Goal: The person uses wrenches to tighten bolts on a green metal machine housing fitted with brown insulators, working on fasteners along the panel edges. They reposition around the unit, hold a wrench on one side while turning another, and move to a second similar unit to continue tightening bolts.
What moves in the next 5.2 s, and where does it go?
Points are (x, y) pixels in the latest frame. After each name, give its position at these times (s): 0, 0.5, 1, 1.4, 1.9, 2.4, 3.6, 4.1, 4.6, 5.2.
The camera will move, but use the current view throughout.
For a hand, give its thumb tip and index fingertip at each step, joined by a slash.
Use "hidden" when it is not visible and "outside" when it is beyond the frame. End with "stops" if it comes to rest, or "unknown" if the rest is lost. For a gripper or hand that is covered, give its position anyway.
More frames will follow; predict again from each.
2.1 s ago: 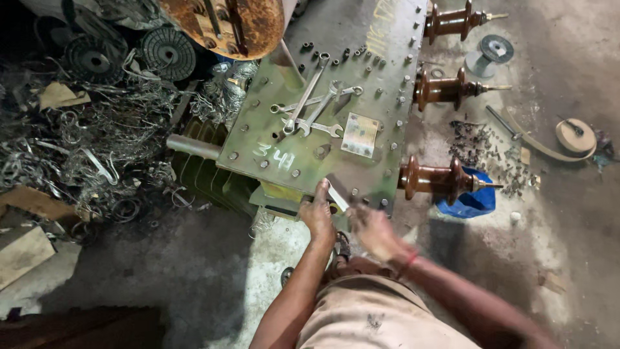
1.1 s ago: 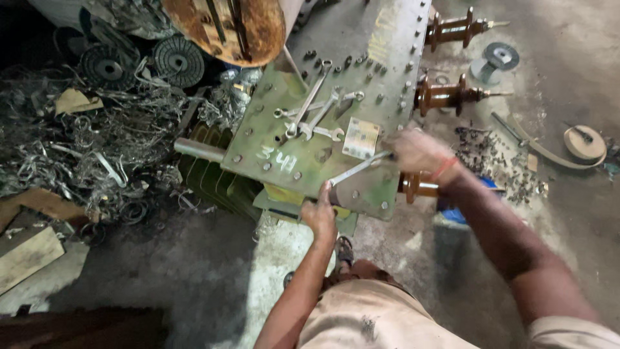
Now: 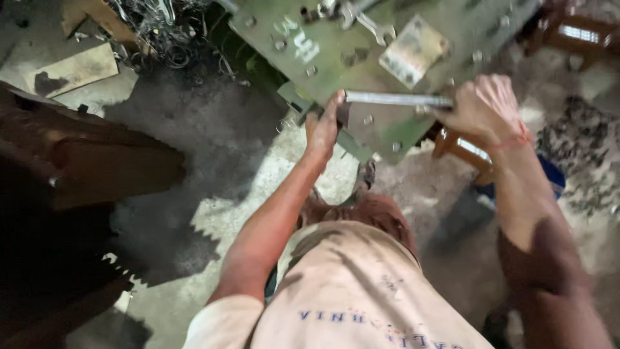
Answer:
long silver ring wrench: (418, 100) (419, 80) (413, 83) (409, 135) (412, 79) (393, 139) (450, 133) (427, 162) (404, 175) (417, 167)
short silver open-end wrench: hidden (305, 119) (304, 119) (303, 118) (296, 117) (299, 117) (350, 154) hidden hidden (344, 168)
left hand: (341, 93)/(336, 90) (341, 98)/(340, 107) (333, 84)/(335, 83) (335, 96)/(334, 98) (331, 94)/(327, 99) (318, 113)/(319, 117) (364, 137)/(369, 132) (380, 120)/(379, 124) (376, 119)/(374, 117) (376, 114)/(374, 117)
right hand: (418, 127)/(448, 119) (433, 89)/(461, 80) (408, 94)/(456, 82) (422, 145)/(441, 133) (414, 88)/(441, 61) (382, 140)/(395, 138) (431, 132)/(436, 130) (405, 149)/(409, 148) (388, 168)/(391, 162) (405, 163)/(400, 150)

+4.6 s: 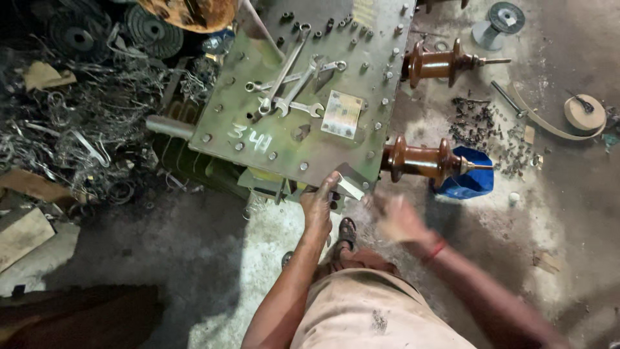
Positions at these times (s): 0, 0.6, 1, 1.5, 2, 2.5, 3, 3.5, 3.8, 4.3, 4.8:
long silver ring wrench: (376, 208) (382, 198) (357, 211) (382, 187) (375, 155) (371, 138) (373, 145) (378, 161) (365, 209) (377, 170) (373, 144)
right hand: (361, 209)/(361, 203) (372, 199)/(362, 191) (350, 198)/(353, 195) (355, 183)/(358, 184) (352, 163)/(359, 155) (353, 158)/(373, 147) (359, 159)/(375, 152) (362, 167)/(368, 167) (353, 198)/(354, 189) (358, 175)/(364, 175) (359, 160)/(373, 155)

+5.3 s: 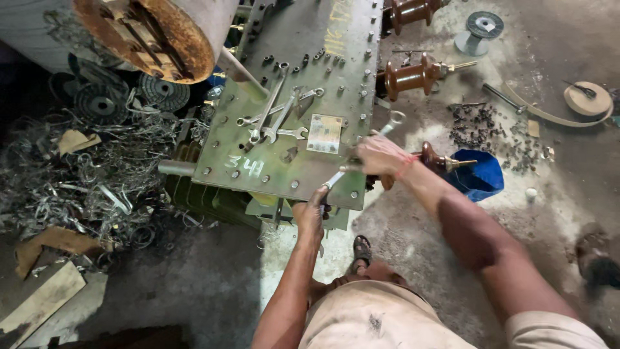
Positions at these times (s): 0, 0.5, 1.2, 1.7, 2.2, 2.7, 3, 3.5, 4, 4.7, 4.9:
long silver ring wrench: (360, 153) (367, 162) (349, 229) (375, 196) (368, 161) (361, 153) (377, 212) (371, 164) (383, 174) (369, 162) (380, 187)
right hand: (349, 168)/(360, 159) (352, 170)/(364, 165) (352, 215)/(356, 222) (348, 199)/(352, 196) (347, 172)/(352, 167) (352, 166)/(370, 159) (371, 208)/(375, 209) (381, 171)/(411, 154) (403, 182)/(408, 162) (377, 171)/(403, 148) (391, 191)/(401, 178)

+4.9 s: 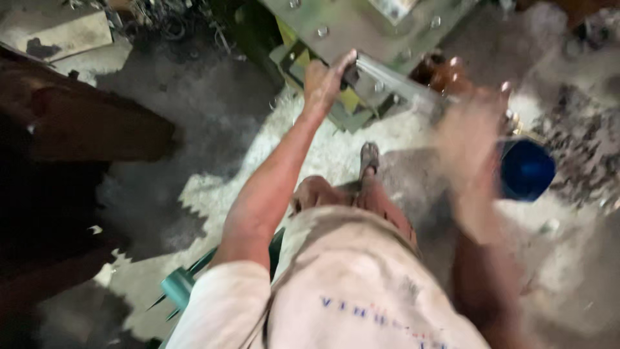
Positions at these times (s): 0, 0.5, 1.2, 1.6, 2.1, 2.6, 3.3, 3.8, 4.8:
long silver ring wrench: (418, 95) (433, 56) (429, 67) (420, 42) (410, 80) (445, 69) (441, 71) (418, 77) (449, 91)
short silver open-end wrench: hidden hidden hidden hidden hidden (368, 134) (356, 112) (354, 111) (327, 124)
left hand: (353, 55)/(352, 64) (350, 69)/(343, 79) (346, 59)/(342, 74) (342, 63)/(333, 71) (340, 54)/(329, 62) (365, 112)/(364, 103) (367, 84)/(371, 76) (350, 78)/(362, 75) (331, 121)/(330, 115)
right hand: (426, 107)/(449, 101) (438, 67)/(472, 52) (442, 87)/(491, 85) (427, 55)/(475, 40) (412, 97)/(424, 70) (427, 76)/(430, 69) (427, 70)/(427, 68) (420, 72)/(421, 79) (468, 108)/(453, 108)

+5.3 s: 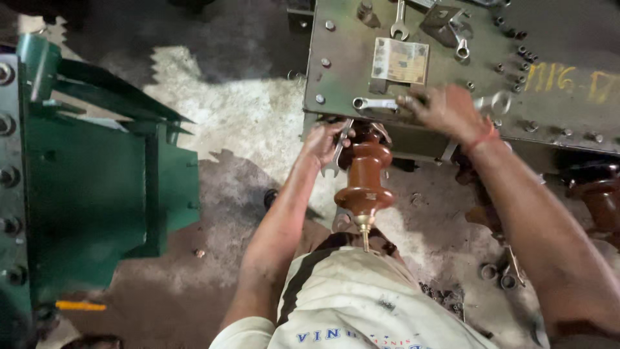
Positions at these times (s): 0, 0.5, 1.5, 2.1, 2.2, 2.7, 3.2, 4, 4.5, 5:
long silver ring wrench: (429, 103) (421, 83) (399, 138) (458, 96) (457, 80) (413, 145) (477, 76) (515, 84) (400, 87) (381, 78)
short silver open-end wrench: (339, 147) (344, 134) (326, 132) (387, 146) (387, 146) (394, 144) (392, 147) (414, 139) (417, 122) (418, 116)
left hand: (348, 119)/(348, 114) (342, 106)/(347, 110) (332, 123)/(336, 127) (381, 120)/(379, 117) (380, 121)/(377, 114) (384, 123)/(377, 112) (387, 121)/(380, 112) (394, 121)/(398, 119) (376, 90)/(383, 83) (367, 93)/(375, 90)
right hand: (409, 100)/(413, 97) (394, 95)/(398, 93) (396, 138)/(406, 143) (430, 98)/(439, 91) (426, 90)/(434, 82) (419, 139)/(415, 147) (462, 95)/(446, 93) (489, 101)/(474, 103) (397, 93)/(402, 77) (377, 96)/(384, 83)

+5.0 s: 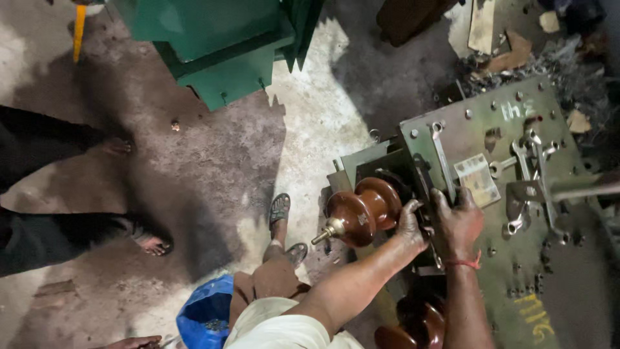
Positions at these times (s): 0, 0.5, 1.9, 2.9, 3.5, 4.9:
long silver ring wrench: (449, 188) (452, 186) (450, 187) (450, 187) (459, 194) (431, 279)
short silver open-end wrench: (429, 242) (433, 240) (430, 242) (433, 242) (414, 262) (408, 255)
left hand: (422, 190)/(429, 195) (435, 184)/(442, 192) (437, 181)/(447, 191) (429, 185)/(439, 192) (418, 212)/(421, 223) (427, 224)/(422, 223)
right hand: (435, 192)/(446, 194) (437, 189)/(449, 191) (434, 190)/(447, 192) (436, 190)/(449, 194) (459, 209)/(455, 211) (433, 283)/(418, 294)

